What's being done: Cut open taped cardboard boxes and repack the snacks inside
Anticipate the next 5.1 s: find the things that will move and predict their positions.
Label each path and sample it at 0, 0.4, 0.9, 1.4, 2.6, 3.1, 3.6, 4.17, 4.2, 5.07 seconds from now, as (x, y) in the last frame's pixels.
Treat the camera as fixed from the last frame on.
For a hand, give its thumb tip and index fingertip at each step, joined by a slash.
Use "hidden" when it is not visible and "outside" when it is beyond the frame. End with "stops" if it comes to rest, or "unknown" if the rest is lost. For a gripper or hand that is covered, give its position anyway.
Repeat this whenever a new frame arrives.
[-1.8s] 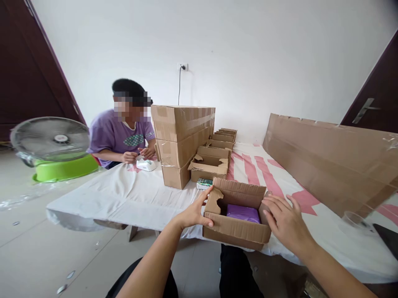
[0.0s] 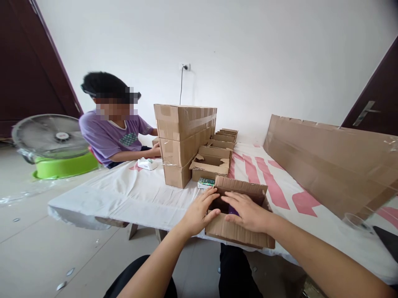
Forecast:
cardboard box with notched flaps: (238, 217) (238, 219) (238, 219) (238, 219) (258, 203) (258, 203) (258, 203) (244, 194) (242, 194) (228, 211)
purple tissue pack: (233, 210) (233, 210) (243, 212) (248, 214) (301, 150) (327, 157) (307, 181) (286, 188) (286, 189) (270, 185)
left hand: (220, 209)/(221, 196) (220, 210)/(222, 199) (219, 210)/(221, 202) (219, 209)/(220, 202) (279, 149)/(267, 145) (255, 162)/(253, 152) (238, 217)/(237, 189) (240, 217)/(234, 200) (239, 216)/(233, 201) (207, 223)/(207, 211)
right hand: (224, 218)/(221, 197) (246, 214)/(245, 193) (253, 218)/(251, 213) (253, 209)/(252, 214) (282, 150)/(286, 142) (308, 157)/(301, 158) (296, 181)/(291, 184) (274, 190)/(268, 190) (274, 191)/(267, 192) (282, 187)/(272, 186)

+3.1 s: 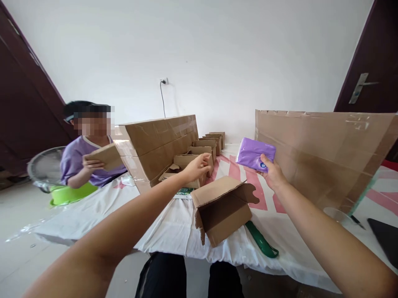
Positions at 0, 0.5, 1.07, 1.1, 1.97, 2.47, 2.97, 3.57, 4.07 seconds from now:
cardboard box with notched flaps: (223, 209) (221, 209) (197, 203) (195, 203) (187, 222) (187, 219) (182, 206) (190, 192) (194, 182)
purple tissue pack: (256, 155) (260, 180) (218, 194) (215, 196) (205, 193) (194, 218) (185, 238) (187, 217) (192, 204)
left hand: (211, 166)/(211, 156) (202, 226)/(195, 198) (190, 229)/(188, 211) (188, 229)/(187, 212) (159, 239)/(171, 224) (157, 243)/(151, 226) (167, 250)/(148, 221) (177, 218)/(159, 201) (183, 204)/(167, 189)
right hand: (260, 154)/(260, 155) (264, 180)/(262, 183) (228, 195)/(225, 195) (226, 197)/(223, 197) (231, 192)/(228, 190) unknown

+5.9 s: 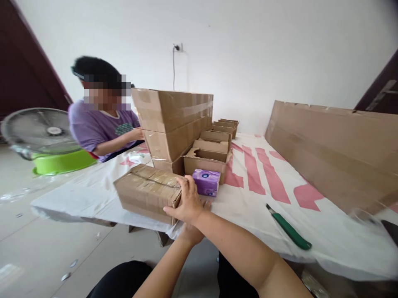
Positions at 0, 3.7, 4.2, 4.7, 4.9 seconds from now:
green utility knife: (289, 229) (289, 229) (288, 229) (274, 198) (235, 207)
heavily taped cardboard box: (149, 193) (239, 216) (239, 216) (241, 217) (237, 218)
left hand: (207, 216)/(212, 205) (213, 226)/(205, 193) (212, 229)/(208, 193) (213, 232)/(210, 194) (211, 233)/(210, 195)
right hand: (166, 215)/(178, 181) (332, 269)/(331, 267) (288, 233)/(290, 223) (282, 204)/(278, 196) (247, 212)/(240, 204)

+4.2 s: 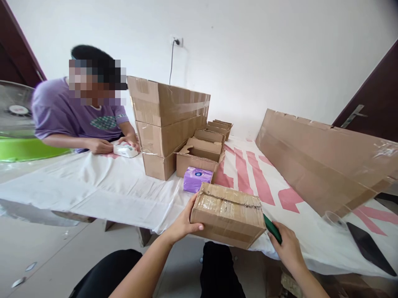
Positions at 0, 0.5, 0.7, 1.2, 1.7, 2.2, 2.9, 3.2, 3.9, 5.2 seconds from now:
green utility knife: (272, 228) (264, 198) (229, 204) (283, 212) (273, 218) (277, 226) (277, 226) (277, 226) (277, 226) hidden
right hand: (271, 232)/(273, 223) (270, 204)/(266, 196) (238, 209)/(232, 202) (290, 220)/(286, 211) (277, 228)/(273, 219) (268, 210)/(267, 201) (260, 186)/(259, 185) (259, 185)/(257, 183) (256, 184)/(253, 184) (234, 217)/(233, 197)

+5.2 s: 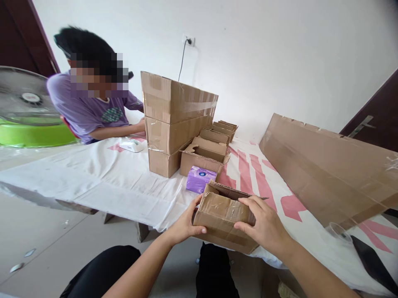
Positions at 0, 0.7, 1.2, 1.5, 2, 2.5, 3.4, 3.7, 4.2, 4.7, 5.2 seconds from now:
red snack packet: hidden hidden (227, 213) (227, 213) (227, 213) (227, 213) (228, 216) (234, 218) (276, 172) (284, 168) hidden
left hand: (205, 231)/(204, 194) (205, 230)/(204, 194) (204, 231)/(204, 193) (209, 229)/(206, 194) (209, 231)/(206, 194) (210, 232)/(207, 194) (211, 232)/(207, 195) (210, 231)/(205, 194) (196, 211)/(203, 185) (262, 162)/(248, 148) outside/(288, 239)
right hand: (238, 221)/(238, 201) (246, 212)/(242, 205) (248, 224)/(241, 221) (239, 247)/(239, 234) (232, 242)/(237, 198) (240, 224)/(242, 213) (248, 219)/(246, 221) (252, 208)/(250, 212) (289, 165)/(287, 167) (292, 157)/(291, 158) (311, 254)/(317, 216)

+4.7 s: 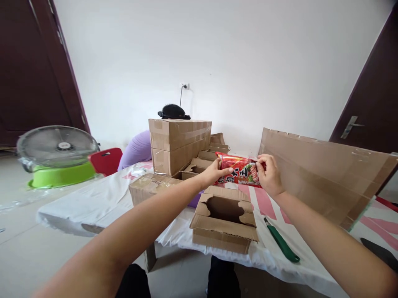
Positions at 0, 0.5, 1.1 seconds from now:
heavily taped cardboard box: (224, 219) (224, 219) (204, 204)
red snack packet: (239, 170) (251, 231) (216, 257)
left hand: (235, 169)/(229, 161) (251, 265)/(253, 223) (204, 249)/(210, 233)
right hand: (259, 162)/(259, 163) (284, 240)/(296, 211) (227, 234)/(224, 223)

